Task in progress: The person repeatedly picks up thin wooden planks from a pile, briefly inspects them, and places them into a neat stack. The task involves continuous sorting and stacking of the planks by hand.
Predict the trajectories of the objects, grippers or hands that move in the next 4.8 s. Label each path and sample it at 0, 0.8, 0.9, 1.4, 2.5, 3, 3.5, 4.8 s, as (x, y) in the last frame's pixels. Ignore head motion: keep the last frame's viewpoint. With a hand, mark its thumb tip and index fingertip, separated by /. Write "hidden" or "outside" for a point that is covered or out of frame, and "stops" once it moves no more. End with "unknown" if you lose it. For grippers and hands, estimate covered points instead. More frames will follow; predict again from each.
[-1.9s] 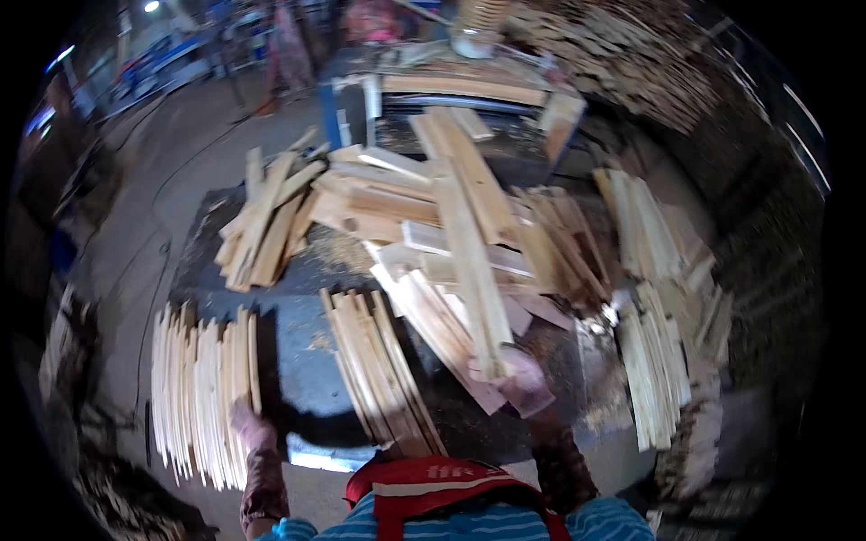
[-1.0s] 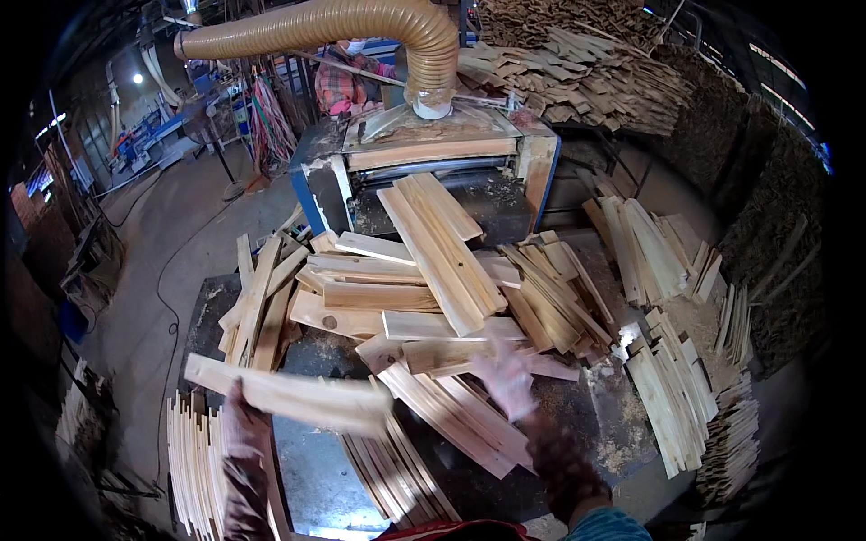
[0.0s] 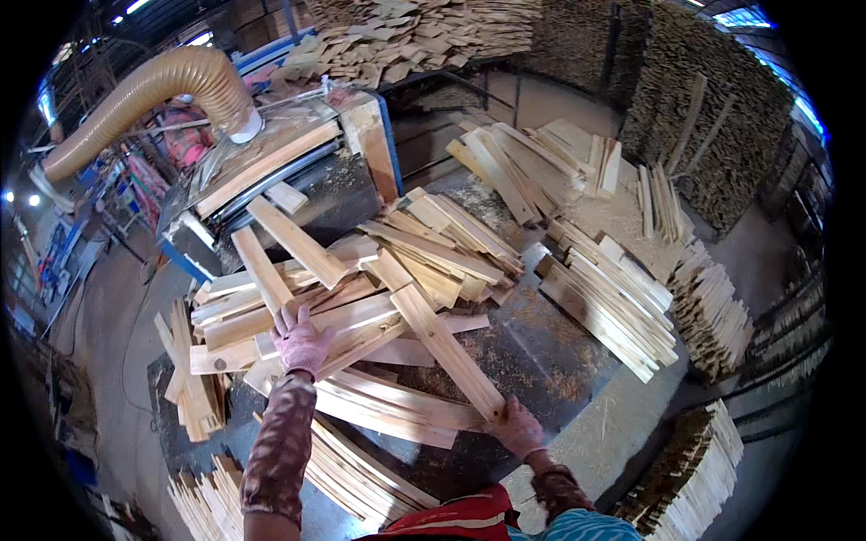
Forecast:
tan plank with a dark knot: (449, 349) (591, 312) (591, 312) hidden hidden hidden hidden hidden
light tan wooden plank: (268, 280) (298, 306) (284, 328) (292, 323) (244, 463) (229, 489) (293, 495) hidden
light tan wooden plank: (298, 241) (298, 241) (298, 241) (295, 260) (279, 416) (289, 413) (273, 401) (221, 466)
pale wooden plank: (287, 196) (287, 196) (287, 196) (287, 196) (287, 196) (287, 196) (287, 196) (288, 318)
left hand: (331, 334)/(304, 305) (283, 355)/(312, 341) (273, 365)/(310, 349) (313, 353)/(332, 353) (272, 434)/(281, 406) (282, 510)/(281, 479) (340, 511)/(327, 494) (254, 473)/(276, 456)
right hand: (488, 427)/(515, 396) (629, 339)/(638, 325) (590, 313)/(594, 295) (344, 296)/(342, 295) (381, 420)/(359, 428) (394, 413)/(356, 421) (370, 448)/(372, 421) (357, 355)/(341, 354)

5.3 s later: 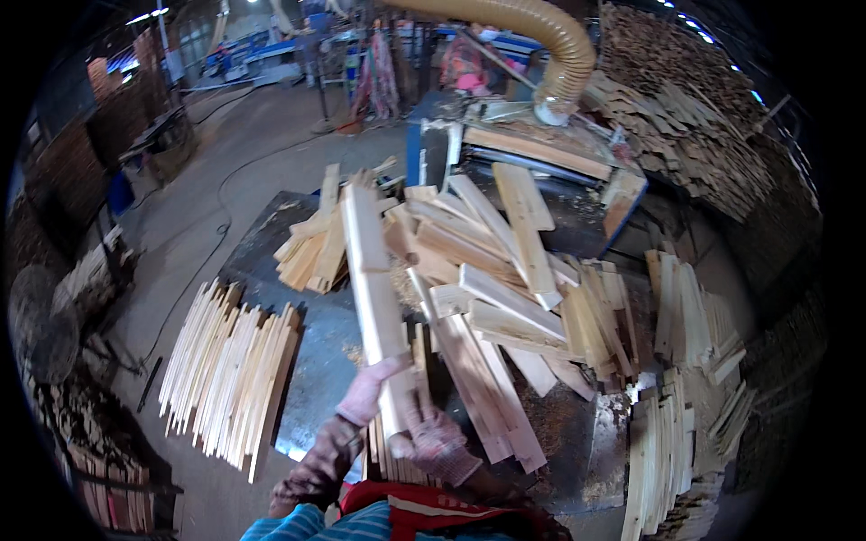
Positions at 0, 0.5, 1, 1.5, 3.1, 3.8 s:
light tan wooden plank: (379, 338) (279, 377) hidden hidden hidden hidden
pale wooden plank: (375, 304) (288, 379) hidden hidden hidden hidden
yellowish wooden plank: (525, 233) (516, 214) (515, 255) (367, 237) (361, 388) (354, 383)
tan wooden plank: (536, 200) (536, 200) (536, 200) (536, 200) (334, 228) (363, 230)
whitish wooden plank: hidden (542, 177) (542, 177) (542, 177) (542, 177) (492, 236)
left hand: (395, 363)/(406, 354) (278, 427)/(275, 431) (282, 400)/(258, 382) (353, 306)/(351, 278) (339, 259)/(336, 256) (369, 436)/(354, 424)
right hand: (397, 434)/(407, 389) (508, 296)/(535, 270) (469, 373)/(484, 346) (488, 303)/(523, 272) (481, 358)/(502, 332) (496, 313)/(513, 297)

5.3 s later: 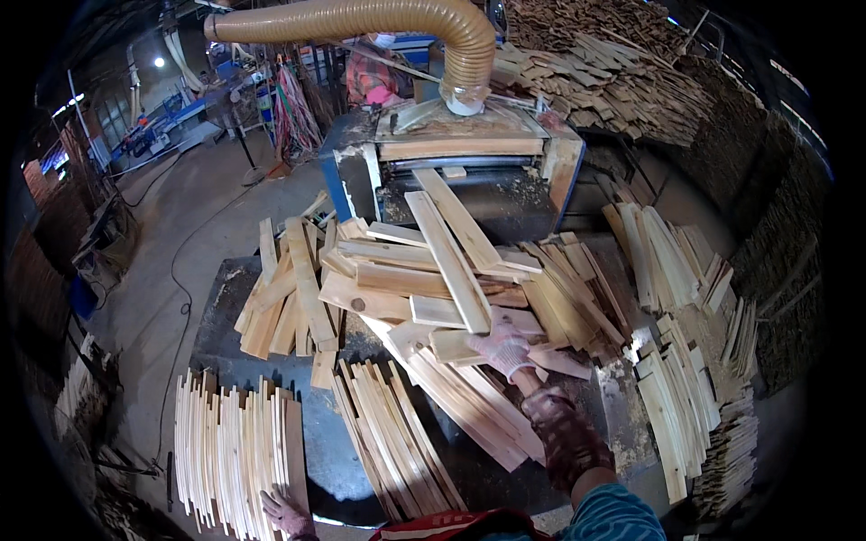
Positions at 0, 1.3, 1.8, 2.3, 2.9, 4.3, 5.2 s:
pale wooden plank: (447, 260) (347, 446) (361, 439) hidden hidden hidden hidden
orange-tan wooden plank: (456, 216) (473, 271) (481, 303) (629, 292) hidden hidden hidden
pale greyish wooden plank: (455, 172) (455, 172) (455, 172) (455, 172) (501, 216) (302, 460) (286, 477)
tan wooden plank: hidden hidden (491, 187) (491, 187) (491, 187) (458, 225) (360, 410)
left hand: (292, 502)/(278, 494) (364, 506)/(356, 498) (374, 481)/(368, 480) (358, 489)/(363, 491) (372, 490)/(367, 488) (317, 514)/(314, 516) (322, 422)/(337, 403)
right hand: (471, 337)/(494, 313) (517, 327)/(497, 321) (524, 389)/(504, 381) (636, 364)/(623, 352) (467, 286)/(481, 263) (484, 297)/(498, 264) (493, 468)/(481, 415)

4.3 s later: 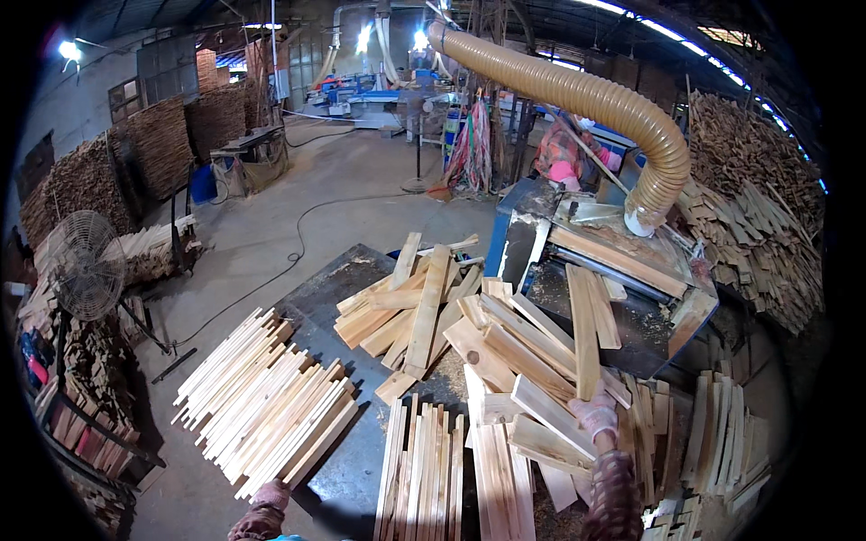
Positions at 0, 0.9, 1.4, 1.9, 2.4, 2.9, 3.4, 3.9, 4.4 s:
tan wooden plank: (583, 331) (412, 440) (366, 311) (406, 294) stops
brown-streaked wooden plank: (602, 308) (602, 308) (579, 333) (562, 361) (536, 386) (371, 411) (311, 469) stops
whitish wooden plank: (614, 288) (614, 288) (614, 288) (614, 288) (599, 332) (575, 349) (558, 343) (391, 417) (347, 457)
left hand: (291, 488)/(286, 487) (379, 432)/(398, 423) (281, 341)/(293, 338) (508, 393)/(520, 392) (514, 425)/(516, 402) (349, 481)/(349, 451) (386, 525)/(379, 506) (425, 442)/(436, 433) (346, 483)/(347, 472)
right hand: (571, 405)/(597, 382) outside/(510, 501) (579, 409)/(609, 393) (559, 427)/(559, 418) (567, 401)/(594, 384) (566, 428)/(579, 416) (553, 405)/(562, 401) (403, 521)/(431, 488) (458, 534)/(460, 524)

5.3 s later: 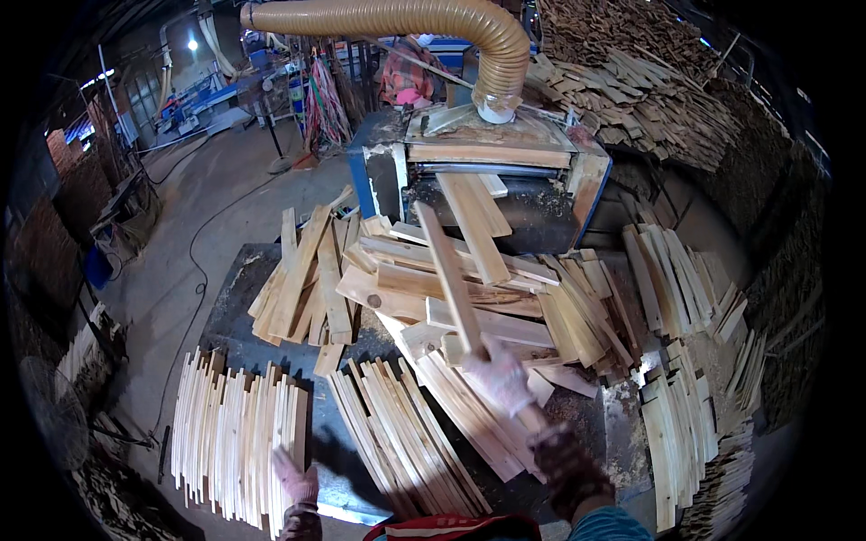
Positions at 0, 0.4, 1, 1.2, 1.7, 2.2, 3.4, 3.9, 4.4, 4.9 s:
knotty golden wooden plank: (449, 281) (409, 315) (363, 325) (335, 349) (288, 385) (351, 396) (369, 370) (392, 402) (409, 413) (497, 384)
tan wooden plank: (474, 227) (474, 227) (474, 227) (474, 227) (474, 227) (474, 227) (443, 241) (448, 296) stops
light tan wooden plank: (491, 207) (491, 207) (491, 207) (491, 207) (491, 207) (491, 207) (461, 240) (475, 303) (475, 303) (483, 306)
left hand: (318, 470)/(283, 448) (429, 368)/(438, 350) (408, 374)/(422, 360) (394, 404)/(401, 387) (362, 418)/(381, 407) (367, 396)/(310, 363) (382, 414)/(375, 400) (403, 402)/(406, 393) (419, 390)/(424, 385) (433, 373)/(443, 377)
right hand: (463, 360)/(475, 341) (448, 408)/(466, 370) (482, 327)/(483, 329) (497, 333)/(496, 334) (387, 440)/(392, 437) (459, 423)/(458, 406) (457, 311)/(485, 281) (473, 397)/(491, 360) (449, 481)/(475, 425) (497, 485)/(526, 445)

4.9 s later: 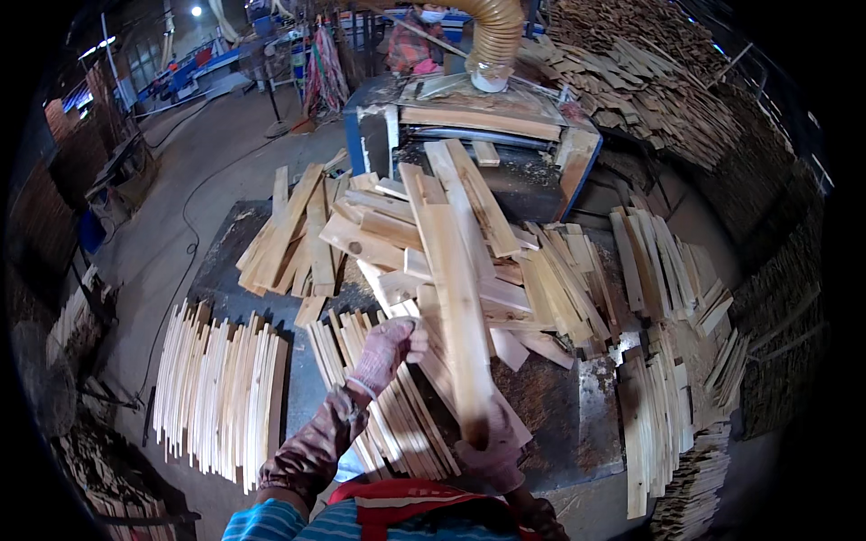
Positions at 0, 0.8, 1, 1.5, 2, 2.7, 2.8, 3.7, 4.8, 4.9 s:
tan wooden plank: (425, 227) (436, 251) (429, 272) (404, 274) (295, 404) (282, 410) (283, 409) hidden hidden hidden
light tan wooden plank: (459, 259) (471, 265) (474, 274) (382, 306) (283, 405) (272, 409) (273, 408) hidden hidden hidden
white wooden plank: (457, 200) (457, 200) (457, 200) (457, 200) (437, 217) (425, 217) (426, 217) (406, 281) (443, 267) (434, 283)
brown-grained wooden plank: (482, 196) (482, 196) (482, 196) (482, 196) (482, 196) (482, 196) (482, 196) (449, 278) (449, 266) (445, 271)
left hand: (407, 321)/(417, 326) (446, 318)/(450, 323) (430, 347)/(436, 351) (381, 384)/(388, 366) (301, 465)/(294, 458) (279, 469)/(273, 468) (278, 464)/(270, 463) (422, 339)/(431, 335) (434, 350)/(450, 350) (424, 353)/(438, 353)
right hand: (464, 442)/(495, 403) (491, 336)/(481, 319) (504, 351)/(490, 330) (448, 330)/(461, 313) (457, 294)/(480, 268) (475, 288)/(497, 272) (471, 286)/(495, 270) (444, 391)/(463, 368) (446, 371)/(466, 348) (463, 316)/(479, 298)

